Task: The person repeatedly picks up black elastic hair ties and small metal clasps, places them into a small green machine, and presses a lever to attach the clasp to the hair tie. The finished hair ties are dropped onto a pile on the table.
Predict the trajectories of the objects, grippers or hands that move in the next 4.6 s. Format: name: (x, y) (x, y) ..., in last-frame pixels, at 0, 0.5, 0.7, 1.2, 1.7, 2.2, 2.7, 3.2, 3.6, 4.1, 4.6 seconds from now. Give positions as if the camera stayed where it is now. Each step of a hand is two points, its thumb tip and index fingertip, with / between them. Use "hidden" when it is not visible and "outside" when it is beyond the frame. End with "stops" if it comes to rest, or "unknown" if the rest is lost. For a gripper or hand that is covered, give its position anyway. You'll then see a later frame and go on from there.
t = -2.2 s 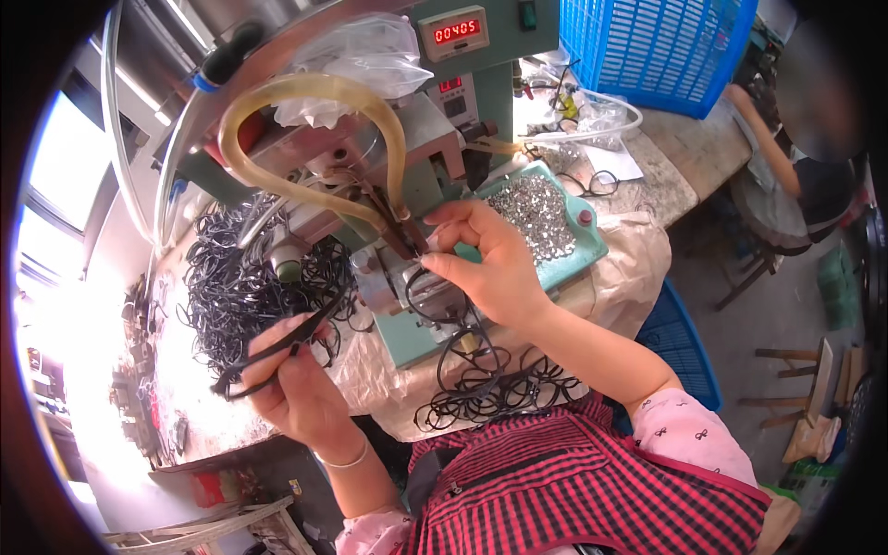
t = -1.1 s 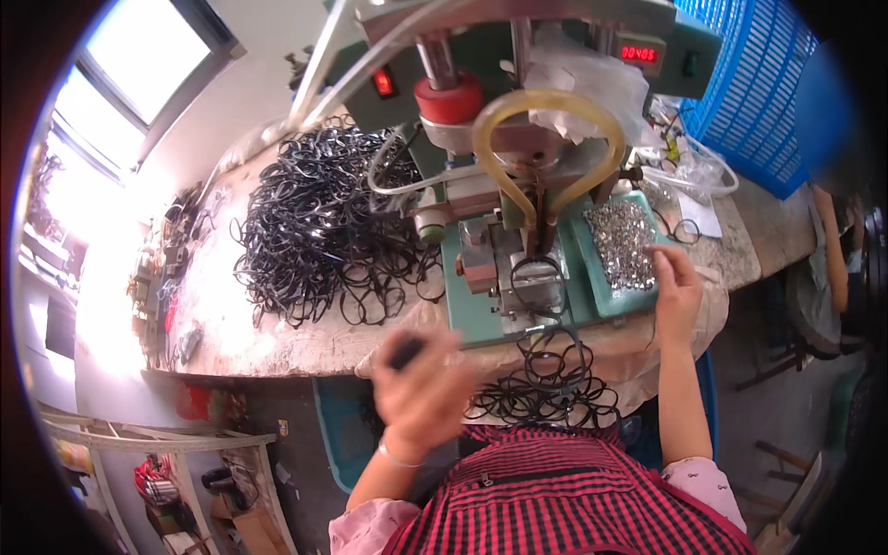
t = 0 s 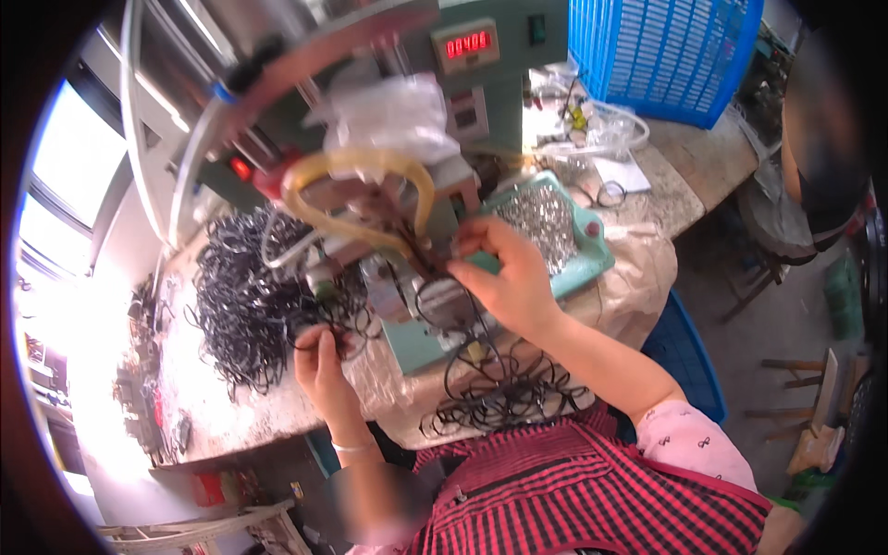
black eyeglass frame: (327, 341) (350, 357) (465, 325) (461, 333) (461, 333) (461, 333) hidden hidden hidden hidden hidden
black eyeglass frame: hidden hidden hidden hidden hidden (285, 312) (280, 313) (457, 320) (461, 331) stops
left hand: (322, 331)/(322, 324) (378, 344)/(367, 338) (468, 344)/(471, 337) (434, 389)/(422, 376) (298, 301)/(296, 296) (279, 310)/(290, 333) (285, 291)/(297, 311) (518, 373)/(481, 376) (488, 383)/(465, 367) (311, 237)/(307, 240) (293, 305)/(289, 301)
right hand: (455, 263)/(459, 232) (462, 279)/(456, 233) (536, 244)/(537, 229) (556, 220)/(557, 215) (536, 230)/(532, 223) (480, 256)/(481, 233) (438, 281)/(442, 236) (547, 233)/(549, 227) (563, 228)/(560, 219) (544, 226)/(540, 217) (534, 271)/(531, 260)

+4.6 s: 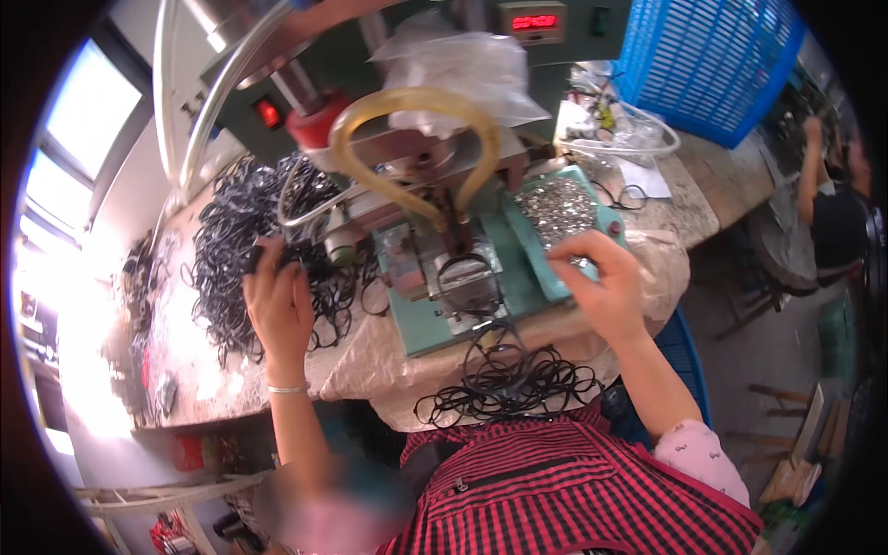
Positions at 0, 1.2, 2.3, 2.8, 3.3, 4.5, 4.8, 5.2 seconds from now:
black eyeglass frame: (273, 258) (487, 312) (480, 319) (480, 319) hidden hidden hidden hidden
black eyeglass frame: hidden hidden (360, 348) (335, 326) (254, 329) (488, 318) stops
left hand: (299, 272)/(295, 267) (489, 341)/(495, 328) (339, 333)/(366, 320) (284, 304)/(321, 296) (272, 283)/(310, 278) (477, 496)/(470, 446) (291, 255)/(274, 255) (296, 275)/(283, 271)
right hand: (557, 264)/(556, 252) (547, 217)/(550, 216) (556, 213)/(554, 206) (475, 244)/(484, 226) (471, 269)/(479, 220) (563, 222)/(563, 216) (562, 229)/(558, 217) (568, 261)/(564, 250)

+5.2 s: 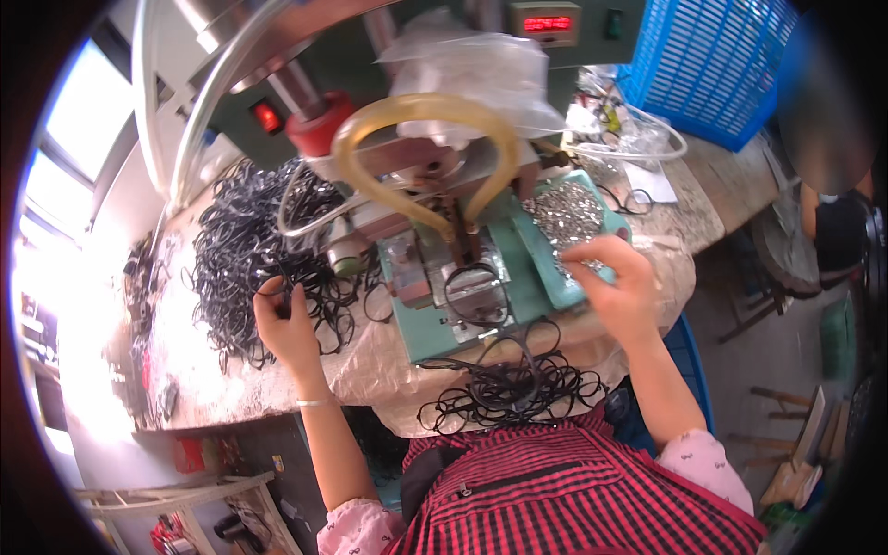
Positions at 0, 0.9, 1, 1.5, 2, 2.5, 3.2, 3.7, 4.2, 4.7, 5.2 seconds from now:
black eyeglass frame: (282, 296) (359, 344) (332, 351) (299, 295) (361, 330) (288, 273) (400, 384) (482, 319) (486, 329) stops
left hand: (295, 284)/(282, 280) (385, 345)/(371, 326) (363, 348)/(347, 321) (320, 302)/(314, 282) (366, 334)/(367, 318) (324, 275)/(314, 251) (424, 386)/(417, 371) (494, 344)/(506, 335) (492, 341)/(501, 327) (425, 378)/(424, 352) (228, 365)/(219, 353)
right hand: (571, 268)/(568, 258) (560, 235)/(563, 219) (564, 231)/(566, 223) (570, 208)/(568, 205) (483, 257)/(483, 247) (466, 261)/(486, 203) (493, 211)/(493, 215) (514, 257)/(517, 255) (584, 219)/(582, 211) (582, 236)/(579, 227) (603, 266)/(600, 255)

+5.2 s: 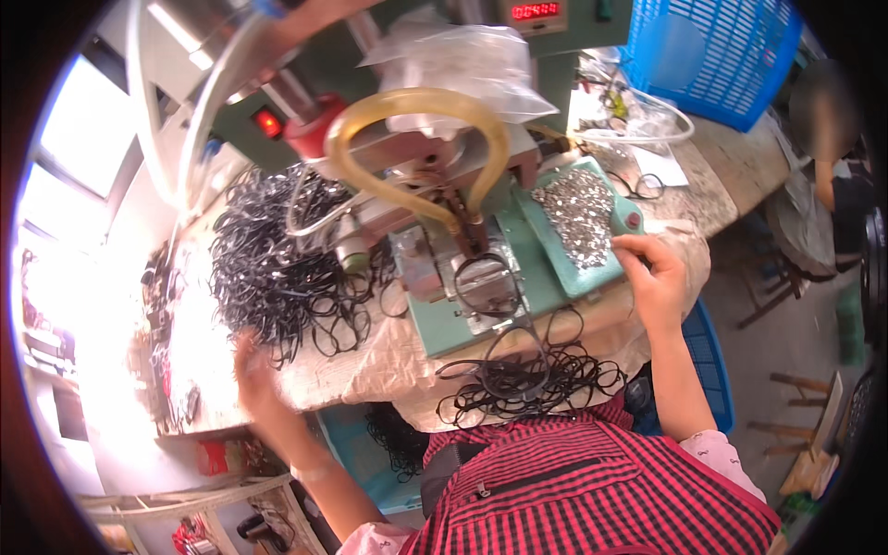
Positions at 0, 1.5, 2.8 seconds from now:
left hand: (250, 366)/(240, 355) (508, 292)/(536, 315) (341, 265)/(332, 268)
right hand: (617, 254)/(613, 243) (572, 231)/(573, 226) (538, 250)/(536, 232)

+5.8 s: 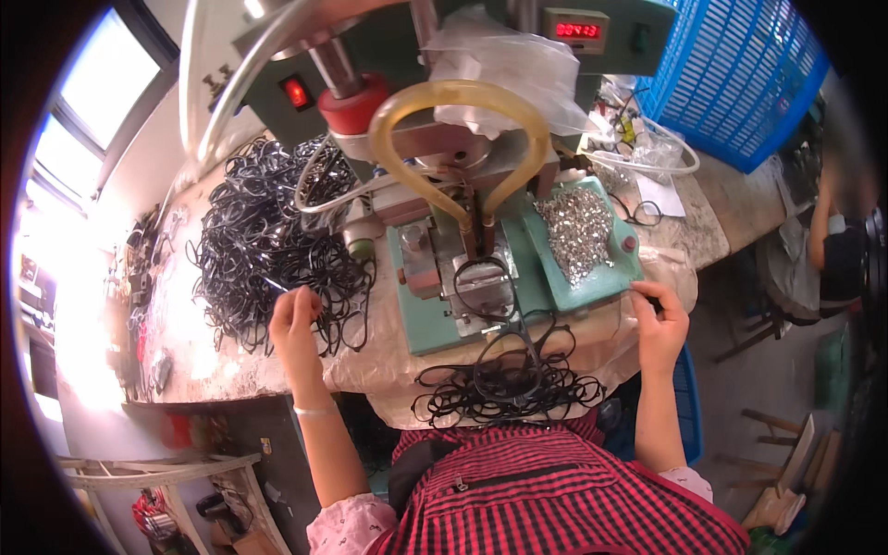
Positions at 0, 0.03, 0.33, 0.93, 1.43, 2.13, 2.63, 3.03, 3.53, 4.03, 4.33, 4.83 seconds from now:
black eyeglass frame: (294, 294) (294, 290) (303, 287) (307, 258) (487, 313) (490, 323) (490, 323) (490, 323) hidden hidden hidden hidden
black eyeglass frame: hidden hidden hidden hidden hidden hidden hidden (294, 250) (304, 261) (496, 313) (499, 317) (498, 323)
left hand: (305, 285)/(318, 302) (303, 286)/(315, 296) (322, 288)/(336, 288) (372, 265)/(361, 301) (534, 344)/(526, 363) (365, 299)/(350, 297) (293, 258)/(285, 267) (294, 244)/(291, 230) (334, 263)/(327, 254) (508, 337)/(513, 328) (508, 345)/(516, 332) (336, 233)/(337, 227)
right hand: (634, 298)/(635, 289) (626, 297)/(627, 288) (505, 238)/(513, 214) (492, 273)/(502, 219) (577, 228)/(583, 227) (587, 227)/(586, 219) (606, 260)/(607, 250) (516, 245)/(520, 223) (485, 270)/(499, 206) (587, 237)/(591, 235) (589, 230)/(595, 226) (580, 246)/(579, 237)

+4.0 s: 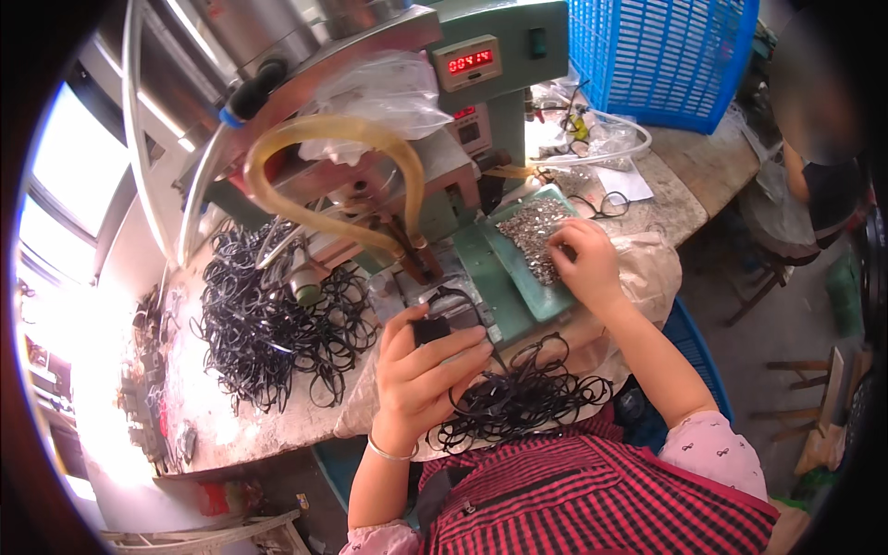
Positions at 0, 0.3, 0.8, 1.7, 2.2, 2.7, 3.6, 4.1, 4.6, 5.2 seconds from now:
black eyeglass frame: hidden hidden hidden (354, 364) (368, 394) (471, 351) (468, 351) (468, 351) hidden hidden
black eyeglass frame: hidden hidden hidden hidden hidden hidden hidden (323, 362) (287, 325) (469, 346)
left hand: (484, 360)/(485, 350) (487, 367)/(488, 354) (325, 291)/(325, 285) (319, 343)/(349, 342) (323, 346)/(372, 341) (466, 321)/(501, 337) (314, 334)/(314, 323) (315, 349)/(316, 340) (289, 336)/(292, 319) (479, 361)/(485, 351)
right hand: (555, 247)/(558, 243) (555, 239)/(559, 234) (547, 258)/(543, 249) (463, 281)/(473, 246) (491, 287)/(490, 250) (548, 248)/(552, 242) (574, 269)/(573, 258) (461, 275)/(464, 253) (449, 300)/(453, 250) (552, 243)/(554, 238)

